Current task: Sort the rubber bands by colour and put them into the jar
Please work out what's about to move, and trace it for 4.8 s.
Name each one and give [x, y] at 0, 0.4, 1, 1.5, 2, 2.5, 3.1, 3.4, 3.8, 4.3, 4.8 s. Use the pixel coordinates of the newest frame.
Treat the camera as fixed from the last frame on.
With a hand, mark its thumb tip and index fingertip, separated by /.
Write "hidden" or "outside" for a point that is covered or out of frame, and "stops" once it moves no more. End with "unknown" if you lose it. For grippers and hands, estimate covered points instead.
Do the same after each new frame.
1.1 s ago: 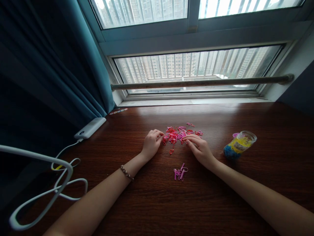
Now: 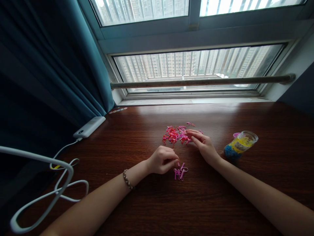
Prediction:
pink rubber band: [177, 162] [169, 168] stops
pink rubber band: hidden hidden hidden [186, 137] [168, 157] [178, 156] [180, 163] stops
left hand: [179, 162]/[179, 166] [174, 149]/[171, 156] [163, 139]/[163, 139] [163, 137]/[162, 139] [163, 135]/[162, 138] [175, 159]/[176, 160] [165, 137]/[167, 133] [167, 139]/[170, 131] [163, 135]/[165, 130] [162, 135]/[163, 137] [167, 139]/[169, 137]
right hand: [192, 136]/[185, 133] [186, 142]/[181, 140] [185, 146]/[178, 140] [190, 139]/[185, 137] [181, 160]/[173, 156] [185, 152]/[181, 163] [183, 145]/[179, 139] [186, 142]/[181, 139] [184, 145]/[179, 143] [191, 138]/[185, 137] [185, 145]/[180, 140]

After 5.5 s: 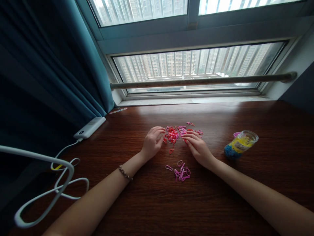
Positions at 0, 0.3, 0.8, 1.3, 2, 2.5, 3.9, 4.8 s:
pink rubber band: [183, 137] [178, 156] [180, 158] [180, 158] [180, 158] hidden hidden hidden
left hand: [165, 137]/[167, 134] [164, 137]/[168, 135] [163, 135]/[164, 134] [176, 156]/[178, 156] [170, 142]/[169, 141] [163, 138]/[163, 137] [168, 138]/[168, 139] [169, 139]/[169, 129]
right hand: [187, 142]/[180, 139] [182, 160]/[177, 163] [187, 146]/[182, 151] [186, 144]/[181, 142] [189, 145]/[181, 142] [184, 156]/[180, 167] [187, 141]/[182, 149] [188, 138]/[181, 136]

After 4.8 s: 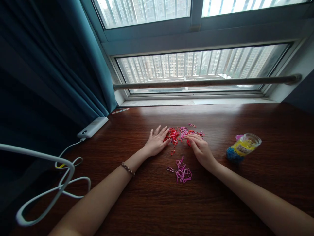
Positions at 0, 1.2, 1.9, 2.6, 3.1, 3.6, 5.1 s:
pink rubber band: hidden hidden [171, 138] [187, 204] stops
left hand: [171, 140]/[171, 130] [166, 136]/[166, 132] [170, 140]/[170, 137] [173, 150]/[171, 150] [172, 152]/[168, 150] [166, 139]/[165, 137] [171, 143]/[173, 142]
right hand: [190, 140]/[183, 138] [185, 152]/[184, 168] [190, 141]/[186, 153] [192, 139]/[188, 151] [182, 148]/[179, 139] [181, 149]/[180, 139] [182, 154]/[178, 158]

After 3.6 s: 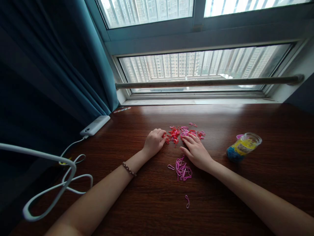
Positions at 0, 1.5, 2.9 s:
pale pink rubber band: hidden [177, 150] [187, 186]
left hand: [167, 137]/[166, 136] [172, 142]/[174, 141] [171, 137]/[173, 128]
right hand: [181, 148]/[181, 138] [182, 152]/[178, 157] [188, 145]/[183, 159]

